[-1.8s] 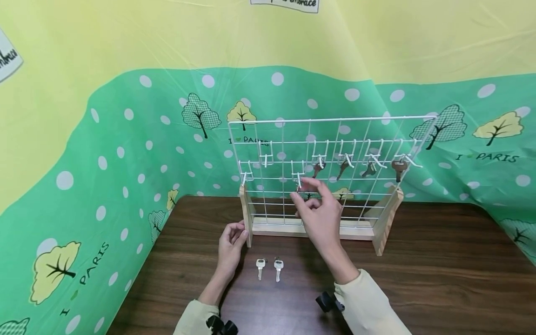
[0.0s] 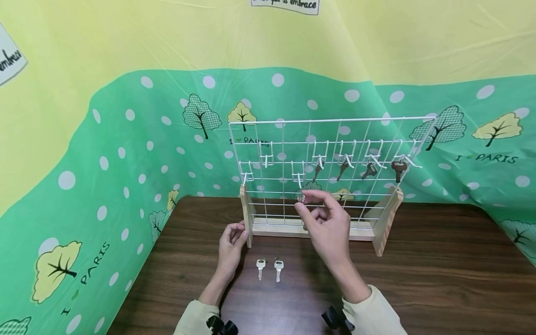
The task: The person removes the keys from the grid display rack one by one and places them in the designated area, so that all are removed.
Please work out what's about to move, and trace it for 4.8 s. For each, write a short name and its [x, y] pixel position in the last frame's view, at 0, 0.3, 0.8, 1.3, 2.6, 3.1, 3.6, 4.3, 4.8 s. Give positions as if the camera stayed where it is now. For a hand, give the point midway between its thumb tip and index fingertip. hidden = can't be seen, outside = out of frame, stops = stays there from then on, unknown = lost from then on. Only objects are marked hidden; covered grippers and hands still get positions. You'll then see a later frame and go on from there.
silver key with ring: [301, 200] [301, 207] [297, 224] [300, 229] [296, 260] [295, 263] [294, 268] stops
right hand: [307, 200] [308, 206] [307, 215] [309, 223] [303, 250] [305, 256] [304, 261] [304, 262] [304, 271]

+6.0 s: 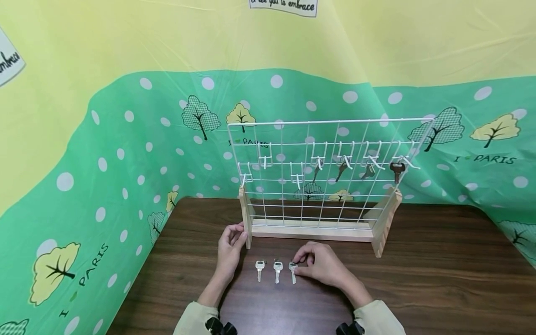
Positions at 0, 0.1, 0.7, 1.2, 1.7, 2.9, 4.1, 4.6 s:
right hand: [302, 269] [303, 268] [303, 251] [310, 233] [319, 219] [322, 185] [325, 182] [319, 189]

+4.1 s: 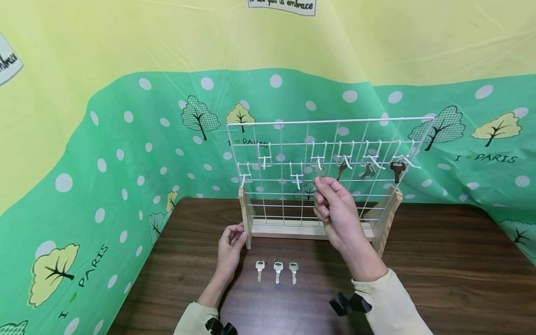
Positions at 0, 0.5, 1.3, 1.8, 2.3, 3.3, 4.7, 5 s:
silver key with ring: [317, 174] [312, 180] [319, 193] [320, 195] [320, 206] [323, 229] [315, 256] [311, 259]
right hand: [325, 182] [319, 189] [326, 182] [328, 183] [327, 193] [329, 217] [322, 248] [319, 252]

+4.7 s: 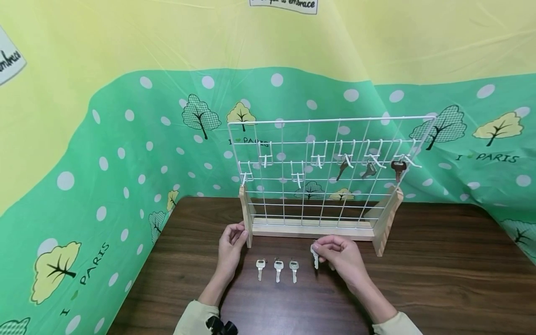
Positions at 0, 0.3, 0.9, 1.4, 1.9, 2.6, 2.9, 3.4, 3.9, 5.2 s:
silver key with ring: [315, 255] [311, 258] [309, 265] stops
right hand: [322, 247] [320, 251] [318, 261] [319, 263] [320, 264] [320, 263] [322, 257] [323, 253] [328, 240] [348, 190]

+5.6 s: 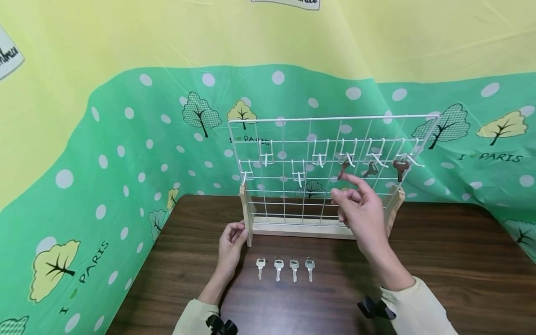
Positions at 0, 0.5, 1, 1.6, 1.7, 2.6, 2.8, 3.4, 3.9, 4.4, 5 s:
silver key with ring: [344, 167] [344, 168] [346, 168] [347, 177] [347, 177] [347, 189] [348, 190] [344, 204] [347, 215] [344, 230] [341, 238]
right hand: [345, 182] [345, 177] [351, 175] [352, 179] [354, 178] [359, 175] [360, 178] [355, 197] [355, 208] [350, 222] [347, 227]

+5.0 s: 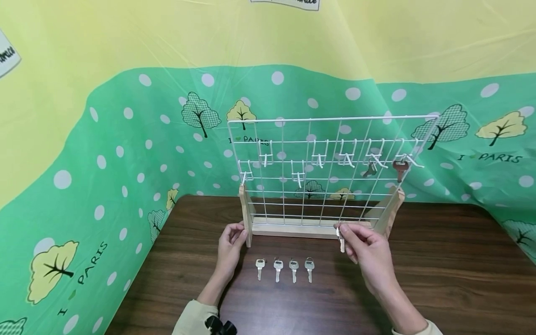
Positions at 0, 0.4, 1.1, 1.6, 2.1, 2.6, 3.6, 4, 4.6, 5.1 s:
silver key with ring: [341, 238] [335, 243] [332, 255] [328, 261] [326, 264] [326, 268] stops
right hand: [346, 227] [341, 234] [338, 247] [337, 255] [336, 261] [335, 264] [337, 266] [337, 267] [339, 266] [341, 253]

